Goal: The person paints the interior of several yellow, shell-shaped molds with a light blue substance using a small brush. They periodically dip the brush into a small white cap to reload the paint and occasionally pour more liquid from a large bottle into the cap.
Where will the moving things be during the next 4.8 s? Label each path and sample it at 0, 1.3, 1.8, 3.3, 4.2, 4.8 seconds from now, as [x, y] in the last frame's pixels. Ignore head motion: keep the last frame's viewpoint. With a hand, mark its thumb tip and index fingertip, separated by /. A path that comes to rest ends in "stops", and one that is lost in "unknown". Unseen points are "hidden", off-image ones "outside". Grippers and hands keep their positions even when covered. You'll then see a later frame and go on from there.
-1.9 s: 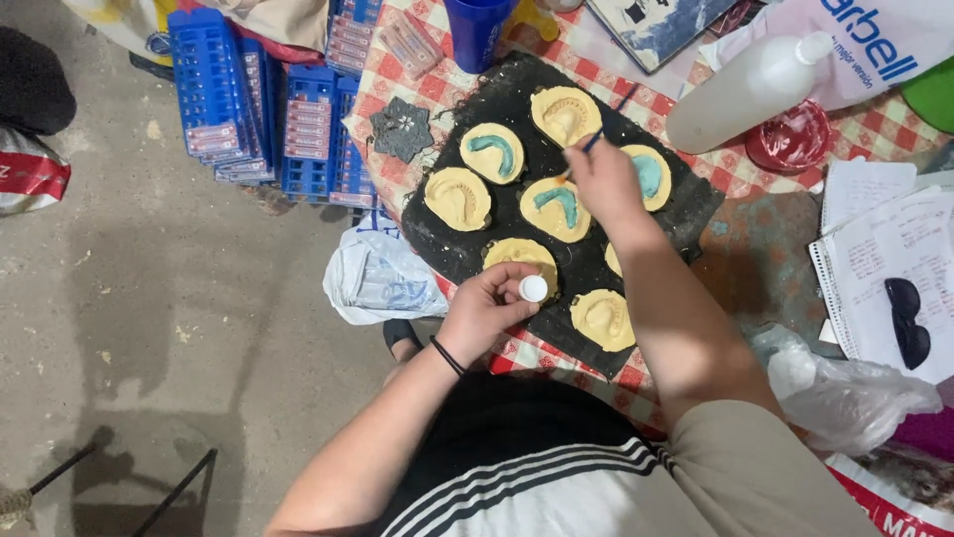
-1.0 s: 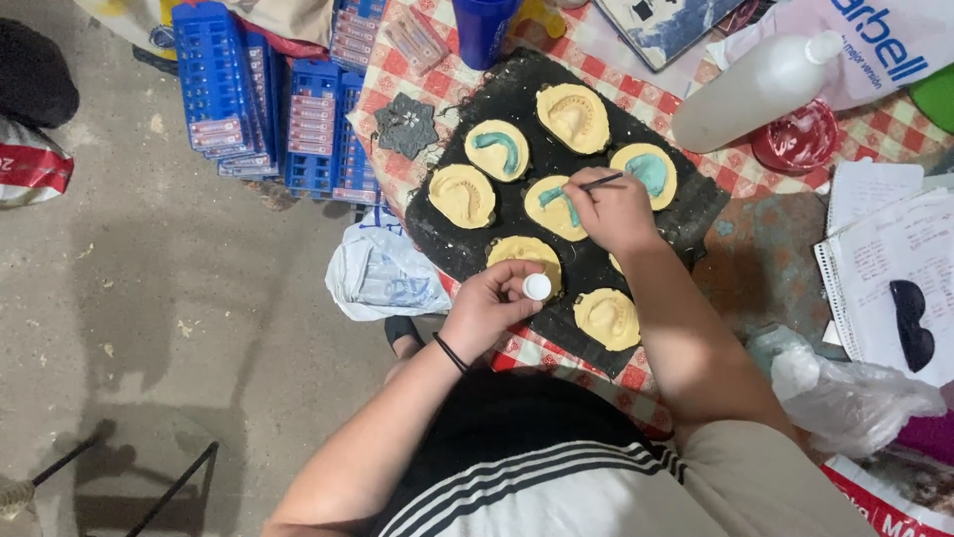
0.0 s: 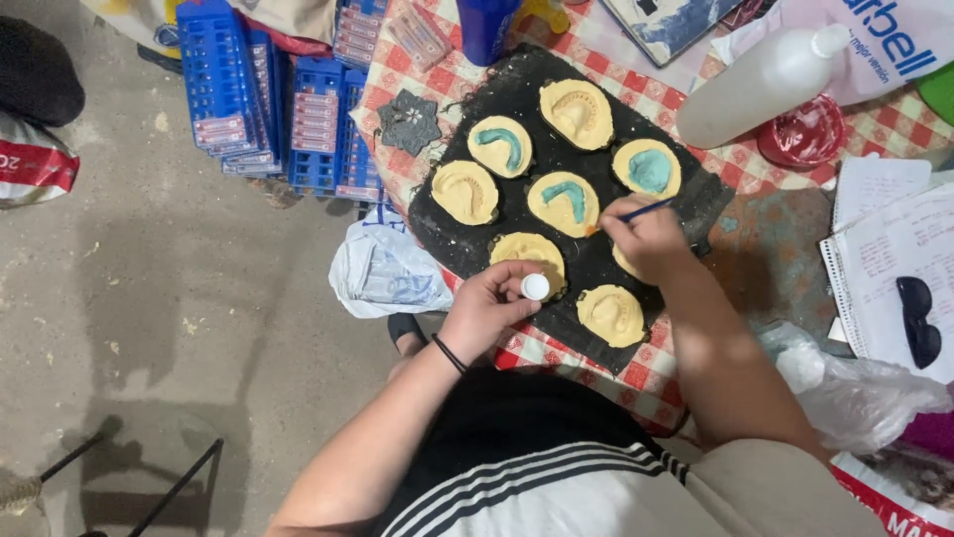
blue-handled paintbrush: [634, 213] [651, 250] [580, 297] [485, 148] [453, 144] [473, 142]
small white bottle cap: [535, 286] [528, 272] [509, 269] [471, 285] stops
left hand: [540, 307]/[538, 272] [534, 294]/[528, 257] [517, 286]/[508, 250] [477, 304]/[471, 273] stops
right hand: [603, 219]/[604, 229] [610, 232]/[601, 233] [524, 284]/[520, 283] [468, 162]/[466, 173] [432, 156]/[435, 161] [442, 156]/[446, 160]

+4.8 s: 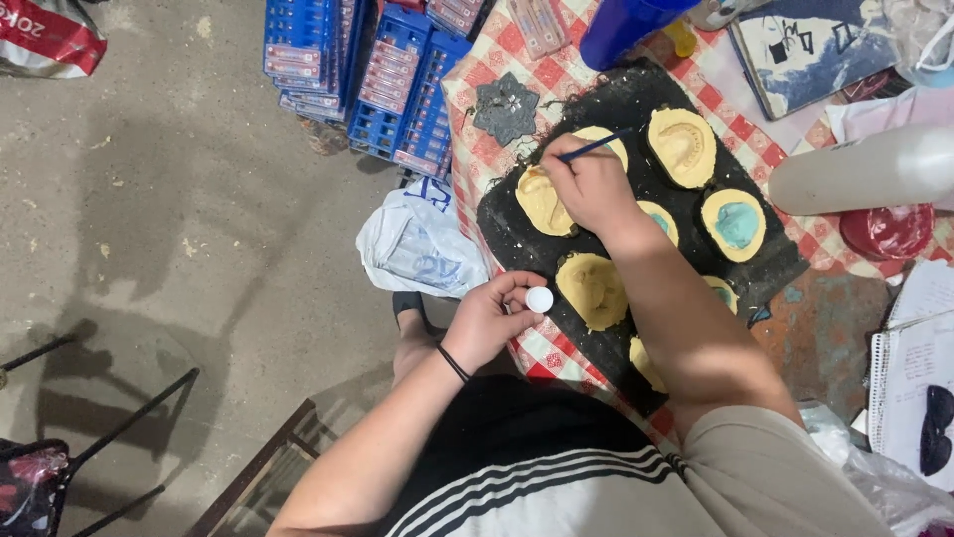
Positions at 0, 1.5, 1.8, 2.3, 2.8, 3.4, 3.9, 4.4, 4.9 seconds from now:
blue-handled paintbrush: [581, 151] [643, 218] [628, 305] [663, 238] [620, 208] [614, 213] [591, 216] [616, 208] [613, 188]
small white bottle cap: [540, 300] [535, 266] [542, 265] [534, 262] [539, 279] [546, 285] stops
left hand: [542, 320]/[542, 286] [543, 288]/[536, 251] [547, 284]/[541, 247] [540, 283]/[535, 247] [544, 299]/[542, 264] [549, 307]/[550, 272] stops
right hand: [545, 157]/[545, 162] [618, 207]/[606, 216] [571, 278]/[567, 279] [621, 229]/[605, 233] [594, 211]/[592, 217] [581, 203]/[581, 206] [560, 221]/[560, 230] [568, 208]/[565, 216] [583, 198]/[587, 209]

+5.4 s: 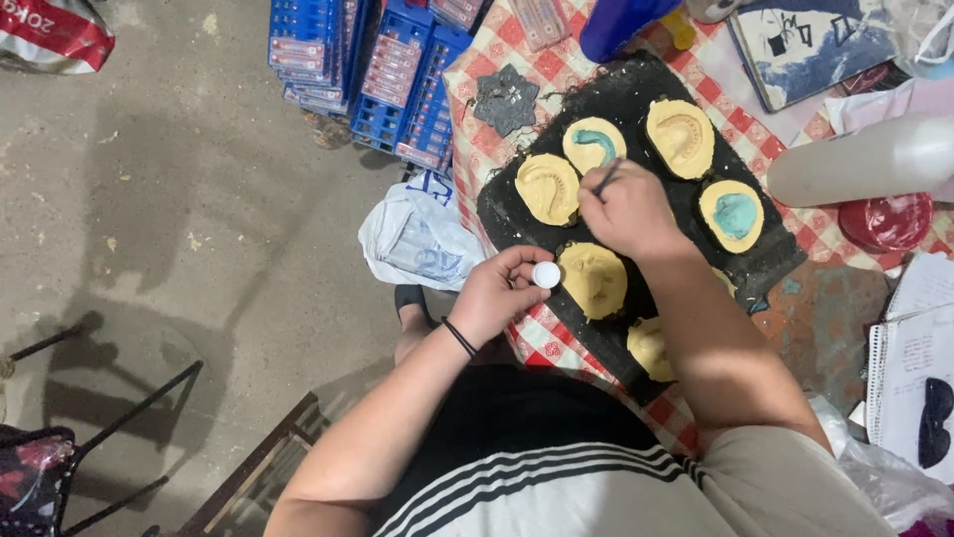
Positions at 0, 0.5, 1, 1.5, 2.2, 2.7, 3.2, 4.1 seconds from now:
blue-handled paintbrush: [604, 180] [621, 266] [627, 236] [603, 167] [622, 164] [590, 166] [588, 156] [583, 162]
left hand: [548, 295]/[551, 260] [554, 285]/[555, 248] [552, 287]/[550, 251] [550, 298]/[553, 264] [555, 304]/[560, 270] [558, 307]/[562, 272] stops
right hand: [581, 190]/[588, 198] [569, 259]/[565, 277] [576, 243]/[570, 267] [560, 183]/[560, 190] [574, 172]/[568, 181] [563, 174]/[565, 185] [562, 165]/[564, 168] [557, 173]/[565, 183]

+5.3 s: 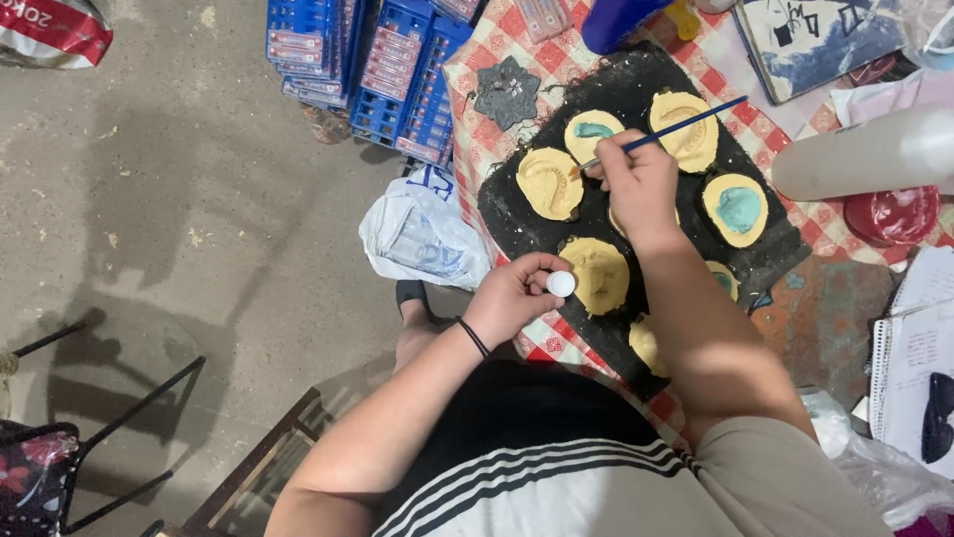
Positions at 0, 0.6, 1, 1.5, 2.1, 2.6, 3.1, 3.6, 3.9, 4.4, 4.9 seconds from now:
blue-handled paintbrush: [657, 136] [654, 137] [638, 144] [637, 143] [713, 146] [890, 179] [913, 193] outside [933, 388] [883, 412] [864, 424]
small white bottle cap: [560, 283] [558, 283] [563, 288] [563, 286] [559, 277] [566, 277] [578, 279] [714, 286] [690, 319] [634, 324] [619, 326]
large translucent plastic bottle: [871, 155] [871, 155] [871, 155] [871, 155] [871, 155] [878, 141] [898, 157] [942, 247] [922, 296] [902, 322] [886, 333]
left hand: [562, 304]/[568, 271] [563, 305]/[567, 274] [565, 309]/[571, 277] [564, 307]/[569, 276] [561, 297]/[566, 264] [566, 299]/[570, 267] [580, 304]/[583, 267] [711, 327]/[724, 260] [674, 352]/[714, 294] [622, 358]/[659, 297] [607, 361]/[648, 297]
right hand: [604, 145]/[597, 156] [656, 151]/[662, 93] [619, 145]/[625, 141] [623, 140]/[626, 139] [669, 150]/[725, 130] [861, 141]/outside [864, 148]/outside [820, 236]/outside [781, 311]/outside [768, 321]/[912, 362] [745, 322]/[892, 372]

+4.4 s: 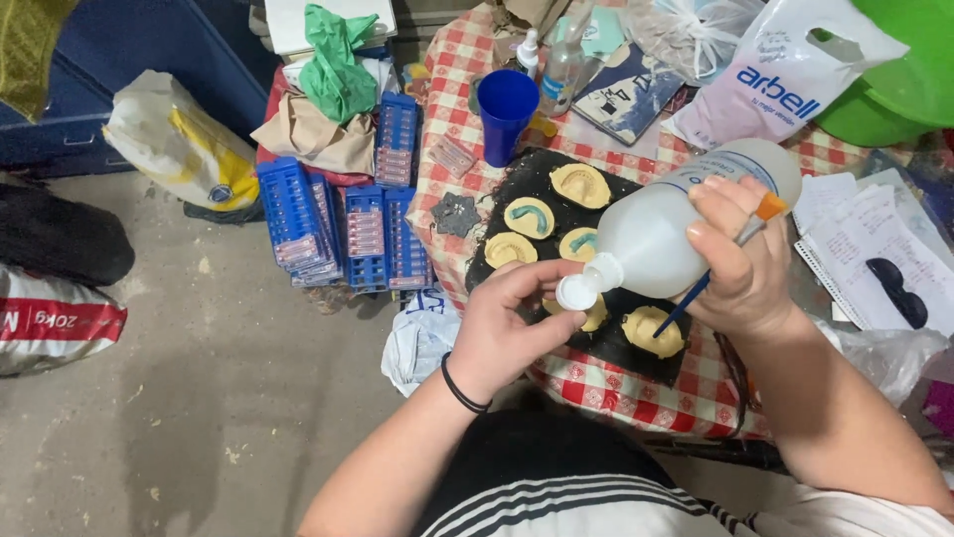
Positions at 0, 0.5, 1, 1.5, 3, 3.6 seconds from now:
blue-handled paintbrush: [715, 267] [711, 278] [694, 310] [670, 328] [686, 256] [566, 286]
small white bottle cap: [575, 292] [567, 297] [553, 317] [544, 333] [508, 309] [507, 297]
large translucent plastic bottle: [695, 221] [691, 229] [673, 260] [650, 290] [701, 156] [701, 156]
left hand: [581, 316]/[579, 270] [572, 320]/[573, 273] [554, 342]/[559, 295] [553, 359]/[551, 306] [519, 322]/[505, 292] [518, 310]/[505, 284]
right hand: [646, 256]/[696, 233] [637, 264]/[690, 242] [650, 283]/[676, 271] [595, 307]/[656, 282] [614, 244]/[601, 240] [532, 285]/[526, 284]

